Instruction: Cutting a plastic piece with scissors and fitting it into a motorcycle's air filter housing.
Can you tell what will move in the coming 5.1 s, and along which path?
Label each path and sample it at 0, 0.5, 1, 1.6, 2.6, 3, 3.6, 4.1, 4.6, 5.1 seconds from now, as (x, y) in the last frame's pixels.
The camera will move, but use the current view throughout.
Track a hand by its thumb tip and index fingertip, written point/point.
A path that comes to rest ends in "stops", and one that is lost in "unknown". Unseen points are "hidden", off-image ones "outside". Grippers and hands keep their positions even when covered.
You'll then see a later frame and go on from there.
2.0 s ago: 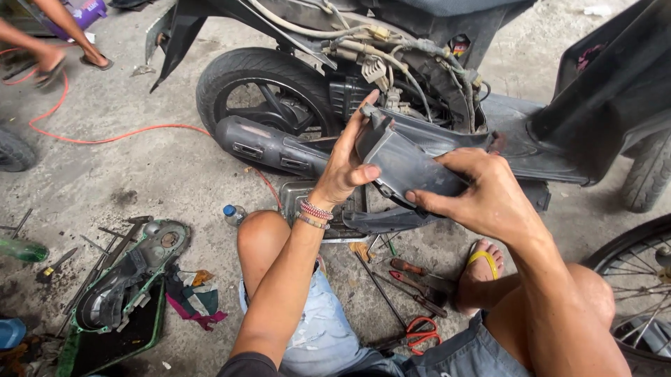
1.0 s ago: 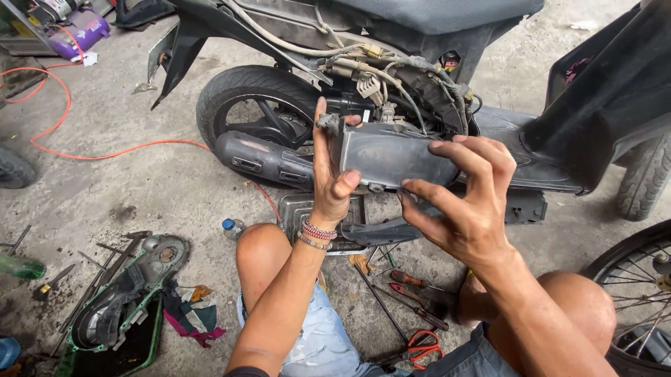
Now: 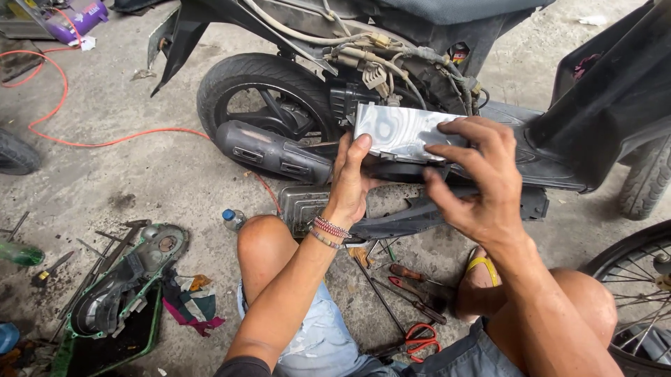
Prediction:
black plastic housing cover with translucent plastic strip: (409, 141) (408, 143) (418, 141) (404, 143) (396, 150) (401, 158) stops
left hand: (368, 135)/(364, 124) (364, 123)/(377, 135) (375, 135)/(377, 139) (349, 131)/(362, 131) (340, 143)/(353, 107) (345, 151)/(356, 106) (347, 151)/(357, 108) (351, 150)/(354, 107) stops
right hand: (426, 163)/(426, 147) (427, 163)/(470, 109) (420, 175)/(469, 110) (466, 127)/(460, 110) (521, 124)/(484, 93) (485, 136)/(480, 127) (463, 146)/(470, 139) (471, 149)/(477, 143) (472, 145)/(480, 138) (467, 142)/(474, 135)

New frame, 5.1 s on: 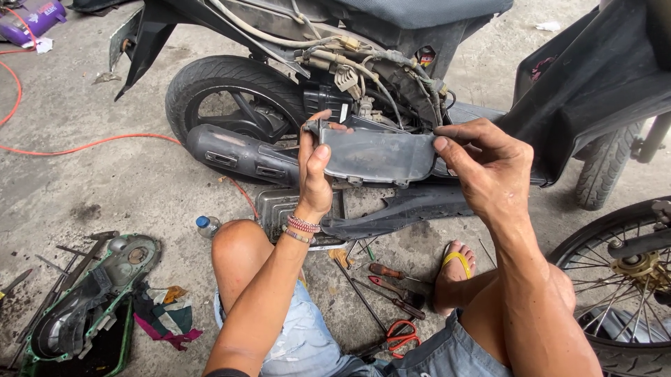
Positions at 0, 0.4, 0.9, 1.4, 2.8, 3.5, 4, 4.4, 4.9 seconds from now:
black plastic housing cover with translucent plastic strip: (377, 155) (377, 158) (381, 159) (388, 160) (376, 146) (405, 150) (406, 154) (410, 156) (394, 176)
left hand: (326, 147)/(327, 111) (323, 151)/(329, 110) (334, 158)/(333, 111) (347, 155)/(338, 115) (342, 158)/(323, 109) (383, 162)/(366, 118) (394, 177)/(382, 136) (402, 198)/(390, 144) (396, 211)/(388, 174)
right hand: (437, 140)/(443, 133) (450, 130)/(444, 128) (421, 160)/(432, 136) (416, 155)/(427, 132) (422, 134)/(447, 121) (449, 125)/(451, 119) (442, 131)/(457, 125) (450, 130)/(462, 126) (408, 159)/(422, 151)

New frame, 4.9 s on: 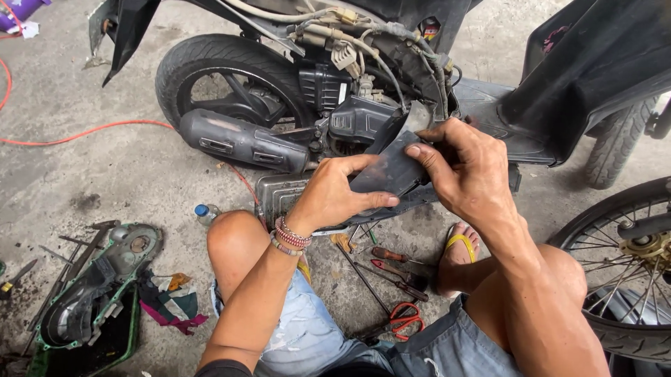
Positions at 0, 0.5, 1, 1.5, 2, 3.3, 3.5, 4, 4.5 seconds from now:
black plastic housing cover with translucent plastic strip: (393, 168) (390, 178) (400, 181) (393, 181) (355, 160) (363, 143) stops
left hand: (395, 204)/(387, 164) (400, 205)/(397, 186) (410, 213)/(403, 186) (412, 210)/(405, 187) (373, 164)/(358, 138) (353, 145)/(356, 146) (354, 147)/(353, 150) (354, 158)/(356, 146) (360, 154)/(359, 142)
right hand: (408, 149)/(423, 140) (401, 158)/(414, 152) (412, 160)/(421, 153) (399, 160)/(407, 145) (394, 146)/(408, 130) (355, 200)/(398, 121) stops

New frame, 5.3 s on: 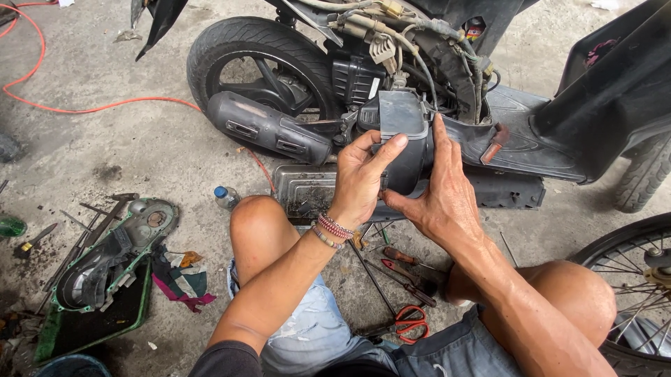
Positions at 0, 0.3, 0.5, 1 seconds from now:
black plastic housing cover with translucent plastic strip: (404, 139) (404, 139) (405, 138) (418, 106)
left hand: (400, 146)/(399, 141) (404, 151)/(403, 138) (406, 160)/(406, 139) (421, 175)/(418, 155)
right hand: (388, 200)/(441, 117) (389, 199)/(442, 116) (388, 197)/(442, 116) (400, 188)/(463, 111)

